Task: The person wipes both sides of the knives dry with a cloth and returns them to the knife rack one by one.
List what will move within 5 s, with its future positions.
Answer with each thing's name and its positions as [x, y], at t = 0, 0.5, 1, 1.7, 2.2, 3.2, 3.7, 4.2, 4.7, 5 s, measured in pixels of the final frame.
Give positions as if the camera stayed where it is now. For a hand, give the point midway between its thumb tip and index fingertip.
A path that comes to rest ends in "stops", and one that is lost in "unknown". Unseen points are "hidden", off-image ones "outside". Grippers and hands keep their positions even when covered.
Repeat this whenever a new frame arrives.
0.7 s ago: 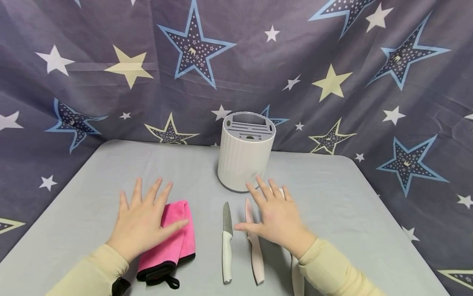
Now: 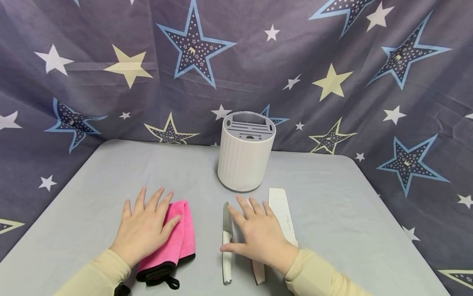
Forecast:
pink cloth with black trim: [171, 242] [171, 242] [171, 242] [171, 242] [172, 241] [175, 240] [176, 236] [181, 229] [183, 223] [189, 223]
small white-handled knife: [227, 235] [227, 235] [227, 235] [227, 235] [227, 235] [229, 232] [230, 225] [232, 211] [228, 207] [225, 207]
left hand: [172, 204] [167, 207] [160, 209] [159, 212] [160, 214] [165, 225] [165, 217] [175, 214] [173, 203] [180, 202]
right hand: [220, 225] [218, 231] [221, 244] [219, 253] [221, 254] [226, 249] [232, 240] [234, 228] [232, 224] [230, 224]

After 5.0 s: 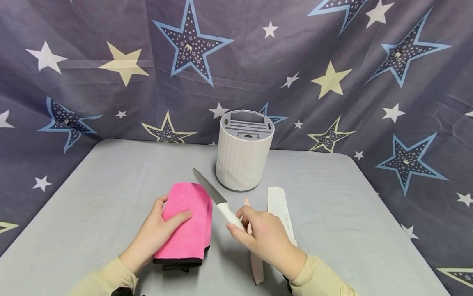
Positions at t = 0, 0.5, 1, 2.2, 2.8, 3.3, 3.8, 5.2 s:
pink cloth with black trim: [186, 224] [198, 226] [204, 231] [200, 224] [198, 220] [195, 217] [198, 218] [210, 225]
small white-handled knife: [223, 207] [219, 210] [219, 212] [221, 211] [227, 212] [233, 213] [234, 212] [229, 209]
left hand: [177, 202] [189, 203] [197, 206] [190, 201] [188, 197] [185, 195] [188, 196] [202, 201]
right hand: [228, 224] [226, 225] [225, 225] [225, 224] [232, 224] [237, 225] [238, 224] [234, 219]

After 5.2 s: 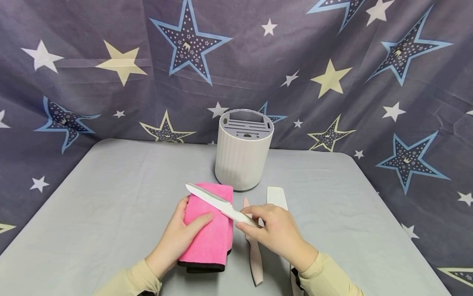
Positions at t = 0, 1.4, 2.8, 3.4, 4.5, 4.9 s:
pink cloth with black trim: [209, 225] [211, 225] [202, 221] [200, 219] [187, 211] [189, 207]
small white-handled knife: [228, 210] [229, 210] [245, 210] [247, 209] [250, 206] [250, 206]
left hand: [200, 202] [201, 201] [191, 199] [189, 196] [175, 190] [177, 185]
right hand: [233, 220] [235, 220] [249, 217] [250, 217] [255, 214] [254, 214]

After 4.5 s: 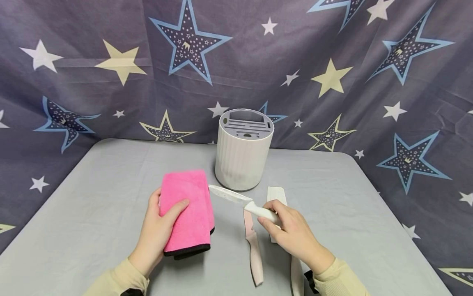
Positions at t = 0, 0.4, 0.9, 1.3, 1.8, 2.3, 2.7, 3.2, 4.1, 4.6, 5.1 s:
pink cloth with black trim: [187, 211] [189, 207] [207, 213] [220, 218] [222, 217] [221, 216] [220, 217] [216, 215] [205, 210] [210, 214] [213, 216]
left hand: [175, 191] [177, 185] [195, 188] [210, 192] [208, 191] [209, 198] [214, 205] [209, 203] [199, 198] [205, 203] [209, 203]
right hand: [256, 215] [254, 214] [248, 216] stops

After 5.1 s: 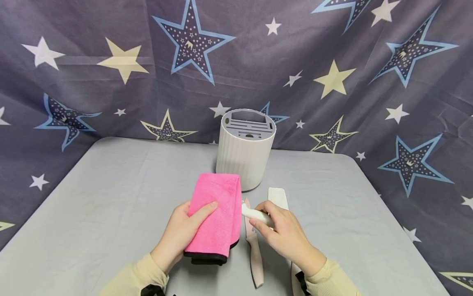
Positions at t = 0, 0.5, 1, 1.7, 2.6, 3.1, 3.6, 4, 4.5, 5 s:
pink cloth with black trim: [214, 216] [216, 217] [212, 214] [206, 210] [210, 213] [217, 217] [214, 216] [209, 212] [201, 208] [195, 207]
small white-handled knife: [245, 209] [246, 210] [246, 209] [248, 209] [245, 208] [247, 209] [247, 208] [248, 208] [250, 206] [252, 202]
left hand: [210, 203] [212, 206] [206, 201] [197, 198] [203, 200] [210, 204] [208, 202] [201, 200] [191, 197] [187, 194]

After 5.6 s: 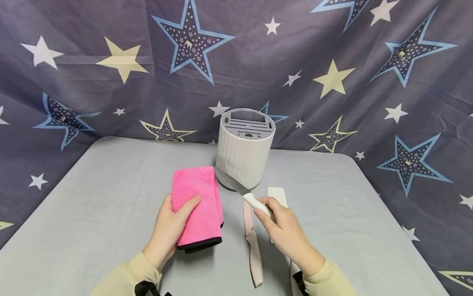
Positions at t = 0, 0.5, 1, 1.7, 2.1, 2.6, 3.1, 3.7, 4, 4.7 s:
pink cloth with black trim: [197, 207] [205, 208] [212, 209] [218, 210] [219, 211] [218, 212] [218, 214] [222, 225] [223, 226] [216, 213]
small white-handled knife: [248, 197] [242, 193] [238, 189] [235, 189] [233, 190] [232, 192] [232, 190] [236, 187] [237, 186] [233, 191]
left hand: [189, 193] [198, 193] [204, 194] [210, 197] [213, 198] [214, 199] [214, 204] [219, 214] [219, 215] [211, 202]
right hand: [249, 207] [243, 204] [238, 201] [233, 203] [230, 205] [227, 208] [226, 205] [229, 202] [230, 201] [227, 207]

